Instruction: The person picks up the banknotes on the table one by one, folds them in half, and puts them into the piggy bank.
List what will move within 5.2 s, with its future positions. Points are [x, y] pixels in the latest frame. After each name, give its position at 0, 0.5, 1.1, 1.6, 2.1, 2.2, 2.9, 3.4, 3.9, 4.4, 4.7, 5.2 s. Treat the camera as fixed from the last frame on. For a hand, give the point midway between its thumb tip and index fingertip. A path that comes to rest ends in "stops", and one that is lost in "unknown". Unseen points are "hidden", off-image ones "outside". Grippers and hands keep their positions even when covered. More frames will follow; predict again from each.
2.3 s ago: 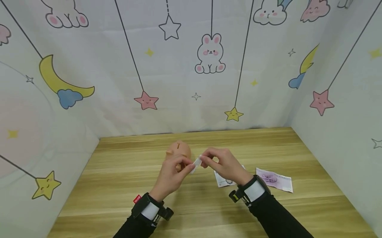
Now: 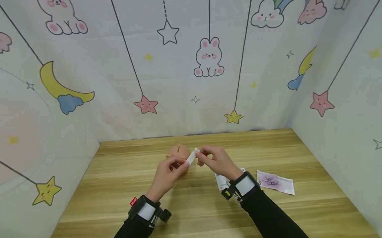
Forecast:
narrow folded whitish banknote: [192, 157] [188, 147] [183, 143] [180, 142] [178, 144] [178, 144] [178, 144] [178, 144] [177, 144] [177, 144] [178, 145] [178, 149]
left hand: [185, 163] [171, 151] stops
right hand: [193, 156] [188, 146] [183, 139] [179, 137] [175, 139] [175, 139] [175, 140] [175, 141] [174, 142] [175, 142] [176, 143] [176, 149]

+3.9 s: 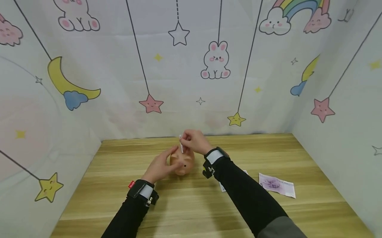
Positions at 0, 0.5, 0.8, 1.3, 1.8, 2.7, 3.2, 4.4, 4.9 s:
right hand: [178, 142] [180, 142] [181, 143] [181, 149] [179, 142] [178, 145] [180, 145] [229, 158] [238, 170]

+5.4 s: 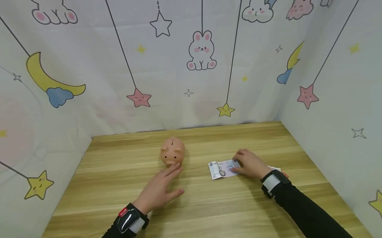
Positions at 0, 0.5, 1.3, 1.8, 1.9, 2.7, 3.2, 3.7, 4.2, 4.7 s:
blue 10-yuan banknote: [226, 169] [226, 169] [225, 171] [225, 166] [222, 163] [208, 153] [200, 150] [197, 148] [193, 147] [191, 146]
left hand: [180, 177] [181, 178] [184, 178] [184, 178] [185, 177] [189, 157] [185, 156] [183, 156] [179, 155] [178, 156]
right hand: [228, 164] [228, 165] [227, 163] [226, 162] [226, 160] [215, 153] [207, 153] [207, 149] stops

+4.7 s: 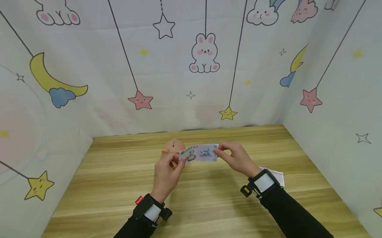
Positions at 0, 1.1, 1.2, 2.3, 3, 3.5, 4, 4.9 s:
left hand: [181, 160] [192, 157] [193, 157] [193, 156] [194, 158] [186, 147] [186, 152] [185, 151]
right hand: [212, 153] [203, 154] [202, 153] [197, 154] [202, 151] [202, 155] [200, 155] [199, 150]

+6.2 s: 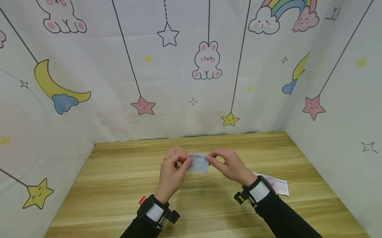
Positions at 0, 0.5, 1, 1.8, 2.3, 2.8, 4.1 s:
left hand: [188, 160] [189, 162] [189, 164] [188, 165] [191, 164] [194, 165] [196, 163]

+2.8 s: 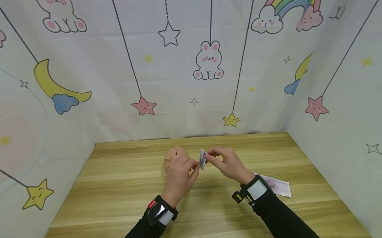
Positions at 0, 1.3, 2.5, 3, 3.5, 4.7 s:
blue 10-yuan banknote: [203, 159] [203, 158] [196, 165] [196, 165] [196, 163] [198, 160]
left hand: [195, 166] [197, 165] [192, 158] [192, 157] [191, 159] [191, 161]

